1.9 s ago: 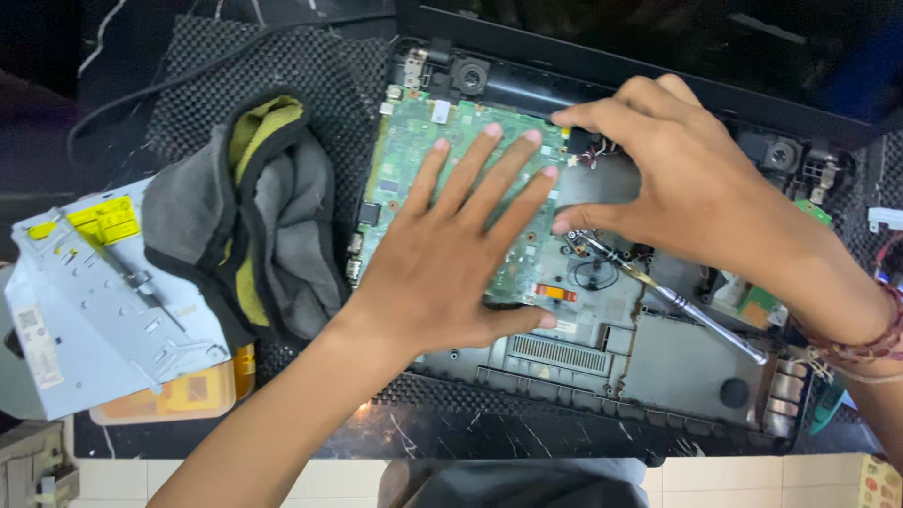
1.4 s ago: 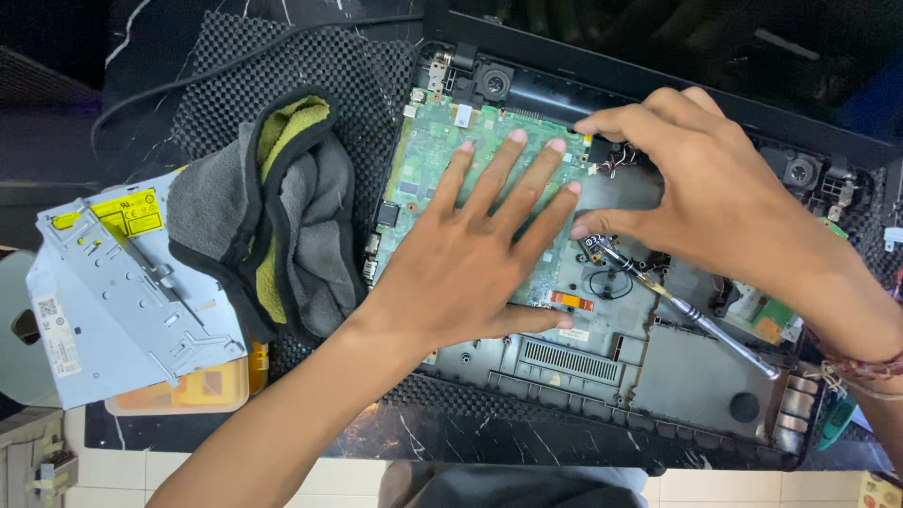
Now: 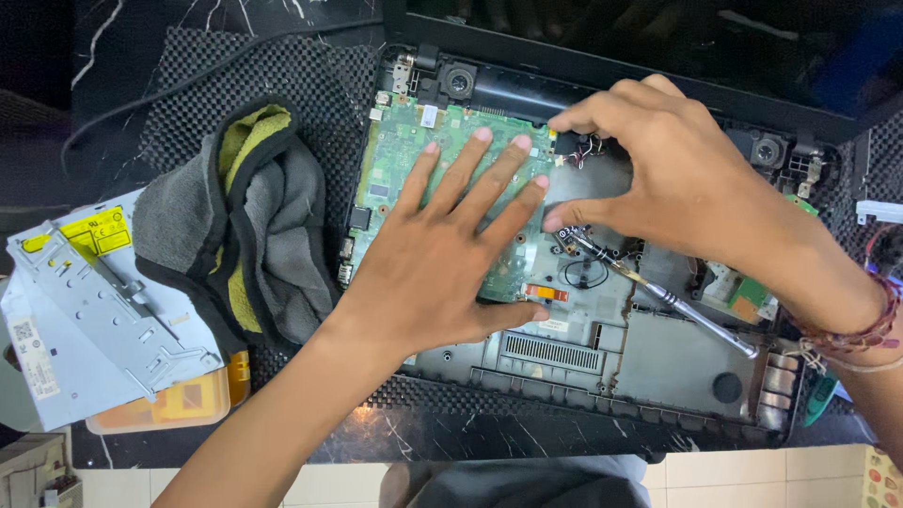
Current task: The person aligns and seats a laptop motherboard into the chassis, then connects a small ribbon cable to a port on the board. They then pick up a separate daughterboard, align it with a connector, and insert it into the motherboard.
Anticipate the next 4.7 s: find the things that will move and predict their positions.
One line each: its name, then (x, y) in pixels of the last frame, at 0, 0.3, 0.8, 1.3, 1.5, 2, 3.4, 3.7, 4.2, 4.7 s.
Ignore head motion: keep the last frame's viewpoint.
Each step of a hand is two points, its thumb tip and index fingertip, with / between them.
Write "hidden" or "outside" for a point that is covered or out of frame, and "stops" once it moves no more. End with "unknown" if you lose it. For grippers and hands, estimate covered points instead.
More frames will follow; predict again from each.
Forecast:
left hand: (552, 315)/(545, 181) (548, 324)/(535, 168) (546, 289)/(522, 160) (548, 291)/(522, 160) (547, 292)/(523, 161) (508, 231)/(522, 161) (463, 219)/(488, 156) (525, 228)/(502, 169) (554, 267)/(537, 190) (544, 256)/(536, 193)
right hand: (552, 233)/(555, 126) (549, 241)/(552, 121) (550, 237)/(551, 122) (546, 232)/(553, 121) (545, 233)/(554, 123) (552, 220)/(548, 121) (577, 157)/(527, 120) (566, 190)/(540, 115) (562, 200)/(552, 116) (559, 202)/(555, 128)

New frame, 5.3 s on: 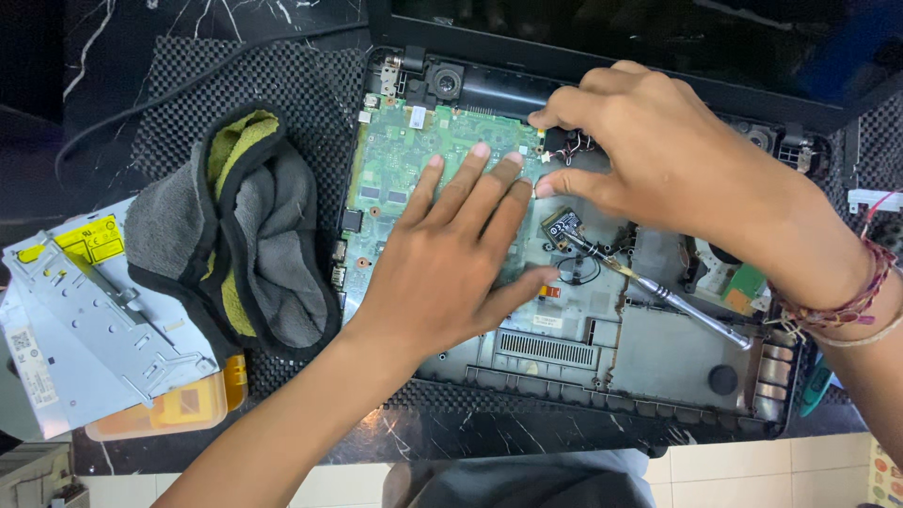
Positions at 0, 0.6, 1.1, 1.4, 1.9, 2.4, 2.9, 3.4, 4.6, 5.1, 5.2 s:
left hand: (557, 271)/(523, 189) (545, 311)/(523, 186) (547, 306)/(523, 197) (536, 301)/(523, 203) (538, 308)/(521, 202) (545, 304)/(518, 203) (548, 303)/(518, 203) (553, 300)/(522, 201) (560, 288)/(518, 285) stops
right hand: (546, 195)/(542, 123) (550, 188)/(543, 120) (552, 181)/(542, 120) (550, 181)/(541, 123) (549, 183)/(542, 125) (549, 184)/(542, 123) (551, 185)/(543, 123) (549, 185)/(542, 122) (571, 217)/(561, 160) (588, 211)/(574, 194) (595, 207)/(575, 196)

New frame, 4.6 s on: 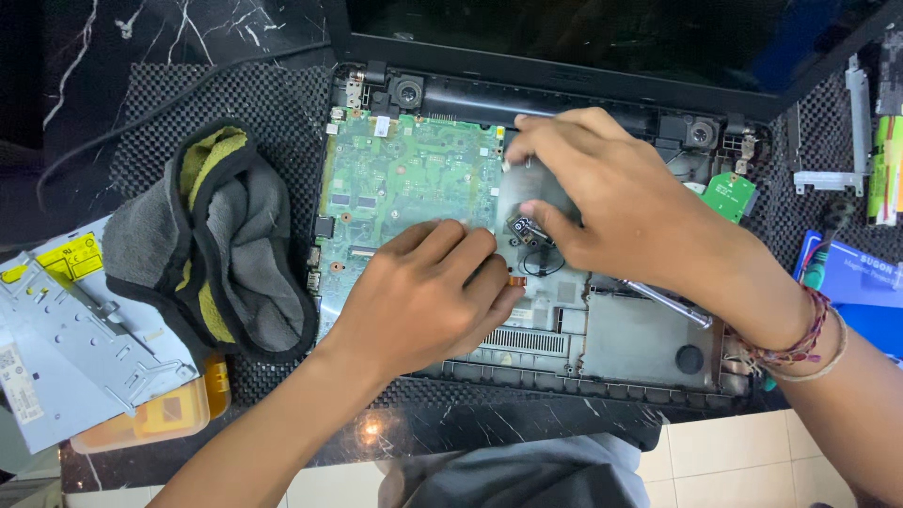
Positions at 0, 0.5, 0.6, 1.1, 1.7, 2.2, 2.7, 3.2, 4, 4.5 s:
right hand: (530, 212)/(516, 159) (546, 206)/(532, 190) (553, 202)/(533, 192) (590, 170)/(526, 182) (545, 210)/(526, 193) (534, 226)/(525, 192) (550, 205)/(537, 196) (526, 232)/(562, 237) (538, 236)/(559, 238) (538, 225)/(549, 229)

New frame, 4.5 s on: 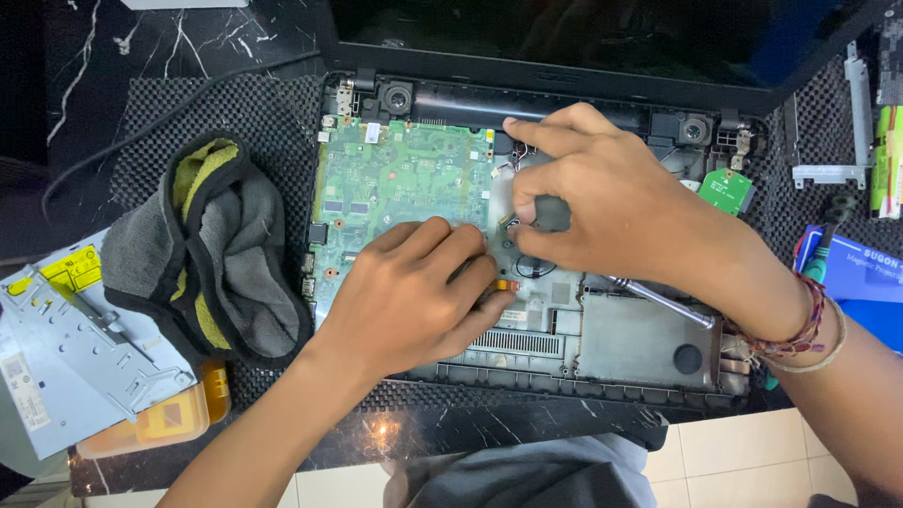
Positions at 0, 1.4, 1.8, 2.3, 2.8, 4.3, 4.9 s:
left hand: (513, 289)/(475, 279) (391, 234)/(397, 234) (366, 242)/(381, 219) (344, 254)/(374, 199) (361, 253)/(386, 215) (462, 305)/(458, 252) (464, 306)/(462, 275)
right hand: (530, 226)/(541, 230) (466, 274)/(446, 197) (467, 282)/(450, 216) (470, 293)/(450, 236) (476, 338)/(448, 263) (509, 382)/(490, 298) (542, 375)/(535, 321)

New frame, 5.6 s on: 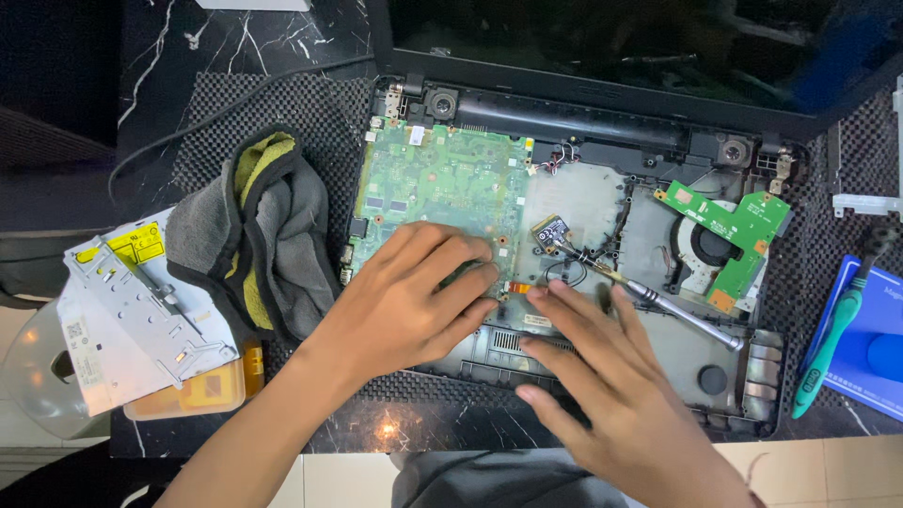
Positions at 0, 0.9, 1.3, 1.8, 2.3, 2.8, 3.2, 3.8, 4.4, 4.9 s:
left hand: (498, 297)/(487, 277) (476, 269)/(458, 191) (494, 283)/(460, 184) (489, 285)/(472, 194) (492, 290)/(479, 207) (492, 281)/(474, 208) (503, 281)/(484, 182) (507, 267)/(485, 199) (478, 222)/(473, 199) (431, 216)/(458, 211)
right hand: (525, 391)/(525, 354) (474, 320)/(494, 264) (490, 313)/(495, 269) (495, 326)/(504, 291) (494, 320)/(503, 286) (496, 318)/(497, 291) (495, 320)/(503, 284) (492, 311)/(502, 279) (491, 311)/(532, 254) (497, 303)/(524, 269)

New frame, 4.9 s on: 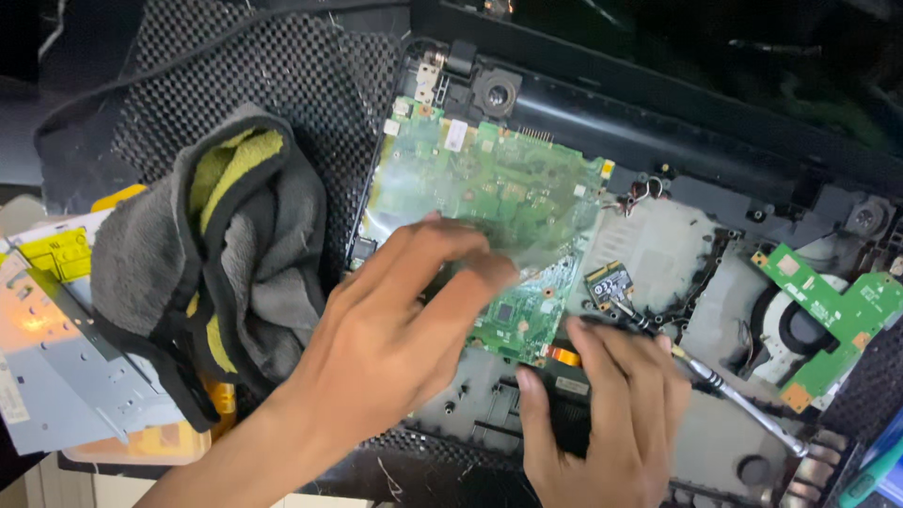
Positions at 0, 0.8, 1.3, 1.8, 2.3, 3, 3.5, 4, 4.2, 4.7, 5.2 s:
L-shaped green daughterboard: (842, 312) (842, 312) (842, 312) (842, 312) (842, 312) (842, 312) (842, 312) (854, 320) (862, 315) (833, 325) (743, 473)
left hand: (466, 276)/(505, 277) (508, 348)/(564, 333) (494, 343)/(544, 322) (489, 349)/(544, 317) (506, 354)/(541, 318) (508, 353)/(543, 329) (644, 414)/(681, 384) (797, 341)/(889, 330) (846, 337)/outside (823, 352)/(892, 345) outside
right hand: (527, 367)/(567, 329) (572, 373)/(562, 336) (556, 368)/(565, 329) (549, 369)/(563, 327) (547, 369)/(561, 329) (550, 376)/(565, 333) (675, 424)/(686, 380) (863, 435)/outside (863, 429)/outside (891, 439)/outside outside

